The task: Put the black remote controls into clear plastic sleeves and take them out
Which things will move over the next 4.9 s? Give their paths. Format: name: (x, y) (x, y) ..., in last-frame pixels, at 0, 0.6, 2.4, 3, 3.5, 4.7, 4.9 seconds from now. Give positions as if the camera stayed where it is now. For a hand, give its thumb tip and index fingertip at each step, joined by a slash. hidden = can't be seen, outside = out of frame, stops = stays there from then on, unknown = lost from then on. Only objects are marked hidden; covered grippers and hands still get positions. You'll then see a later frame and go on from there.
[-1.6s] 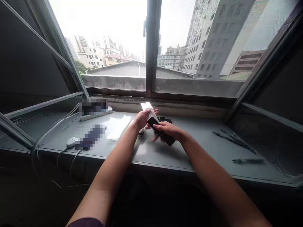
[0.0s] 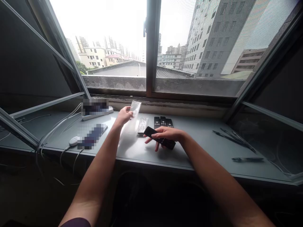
black remote control: (160, 137) (160, 138) (160, 131) (165, 121) (164, 119) (161, 119) (163, 115)
clear plastic sleeve: (133, 117) (121, 126) (124, 128) (120, 127) stops
left hand: (133, 113)/(132, 108) (129, 124)/(122, 117) (140, 114)/(135, 111) (164, 108)/(162, 106) (153, 110)/(154, 110) (152, 114)/(154, 114) (151, 115)/(154, 114)
right hand: (153, 137)/(144, 137) (152, 137)/(146, 138) (152, 126)/(148, 129) (165, 112)/(158, 114) (164, 112)/(160, 113) (156, 121)/(157, 117) (159, 116)/(159, 112)

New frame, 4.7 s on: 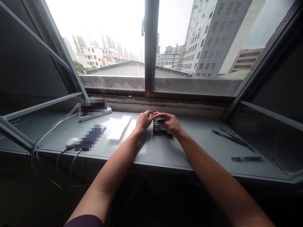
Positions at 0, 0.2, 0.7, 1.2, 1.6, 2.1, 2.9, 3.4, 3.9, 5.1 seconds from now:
right hand: (156, 121)/(157, 118) (159, 116)/(159, 112) (163, 112)/(159, 114) (166, 113)/(160, 113) (162, 115)/(161, 114) (158, 118)/(160, 112) (166, 112)/(162, 112) (166, 114)/(159, 113) (157, 121)/(156, 116) (154, 119)/(152, 116)

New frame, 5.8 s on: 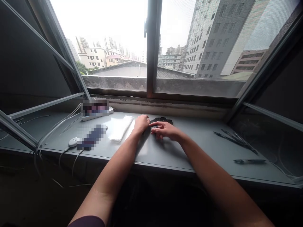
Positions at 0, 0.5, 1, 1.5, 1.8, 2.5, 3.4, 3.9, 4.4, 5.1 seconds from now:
black remote control: hidden hidden hidden (143, 124) (151, 123) (152, 122) (155, 125) (156, 125) stops
clear plastic sleeve: hidden hidden hidden (144, 123) (151, 122) (152, 122) (155, 125) (155, 124) (154, 121) (154, 117)
left hand: (149, 120)/(149, 118) (149, 120)/(150, 119) (148, 121)/(148, 119) (148, 116)/(146, 113) (154, 115)/(150, 107) (157, 111)/(153, 106) (150, 108)/(153, 108) (149, 108)/(153, 109) (152, 110)/(157, 112) (153, 109)/(158, 113)
right hand: (151, 131)/(149, 127) (152, 133)/(148, 130) (152, 131)/(149, 129) (154, 123)/(152, 123) (154, 121)/(152, 122) (153, 122)/(149, 128) (151, 129)/(150, 129) (152, 128)/(151, 128) (152, 128)/(151, 127) (153, 125)/(153, 125)

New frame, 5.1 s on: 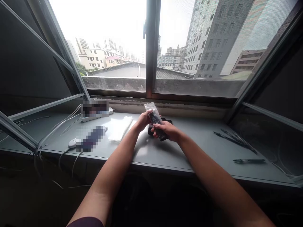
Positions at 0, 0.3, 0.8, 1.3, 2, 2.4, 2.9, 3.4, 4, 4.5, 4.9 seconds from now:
black remote control: (158, 126) (158, 126) (161, 129) (167, 120) (158, 134) (158, 143) (157, 140) (158, 143) (158, 138) stops
clear plastic sleeve: (154, 117) (152, 115) (152, 112) (140, 111) (148, 117) (146, 124) (147, 121) (147, 123) (139, 118) (121, 128) (122, 129)
left hand: (152, 110)/(158, 114) (151, 108)/(156, 113) (154, 110)/(156, 112) (137, 108)/(140, 107) (146, 111)/(152, 111) (143, 111)/(147, 109) (144, 110)/(145, 110) (144, 110)/(143, 110) (139, 111)/(137, 107) (125, 118)/(117, 112) (131, 127)/(124, 116)
right hand: (153, 125)/(153, 125) (153, 124)/(153, 125) (154, 122)/(153, 124) (161, 114)/(160, 115) (153, 133)/(149, 135) (153, 145)/(151, 147) (153, 143)/(151, 145) (154, 146)/(152, 147) (154, 139)/(149, 139) stops

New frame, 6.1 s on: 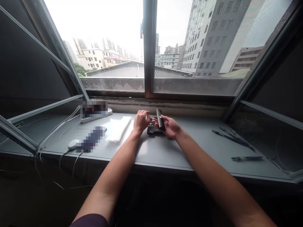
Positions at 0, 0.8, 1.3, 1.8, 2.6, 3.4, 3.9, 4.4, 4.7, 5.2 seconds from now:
black remote control: (160, 120) (162, 118) (160, 118) (158, 117) (157, 114) (158, 116) (159, 115) (157, 113) (158, 115) (143, 117)
left hand: (149, 116)/(152, 115) (151, 117)/(154, 117) (151, 117)/(153, 117) (151, 117)/(154, 117) (150, 117)/(153, 117) (149, 115)/(153, 113) (149, 115)/(152, 113) (149, 115)/(152, 114) (153, 111)/(155, 112) (145, 111)/(140, 107)
right hand: (161, 116)/(157, 116) (163, 114)/(157, 115) (161, 116)/(156, 116) (157, 120)/(156, 117) (154, 119)/(155, 116) (157, 116)/(158, 117) (155, 121)/(158, 115) (158, 116)/(157, 113) (161, 115)/(157, 113) (154, 121)/(153, 116)

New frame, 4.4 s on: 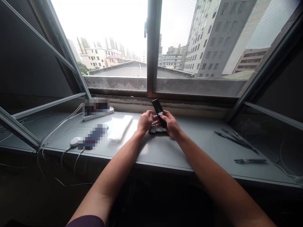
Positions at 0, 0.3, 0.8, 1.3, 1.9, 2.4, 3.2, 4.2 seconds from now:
black remote control: (160, 113) (160, 114) (144, 116) (145, 125) (145, 126) hidden hidden (141, 125)
left hand: (151, 114)/(154, 113) (155, 110)/(157, 112) (146, 110)/(142, 106) (146, 120)/(146, 113) (156, 123)/(157, 121) (152, 123)/(154, 121) (154, 122)/(155, 122) (139, 115)/(135, 118)
right hand: (160, 115)/(159, 113) (163, 114)/(158, 112) (156, 120)/(155, 115) (165, 116)/(165, 114) (157, 127)/(160, 121) (153, 125)/(157, 120) (155, 123)/(156, 122) (159, 119)/(158, 124)

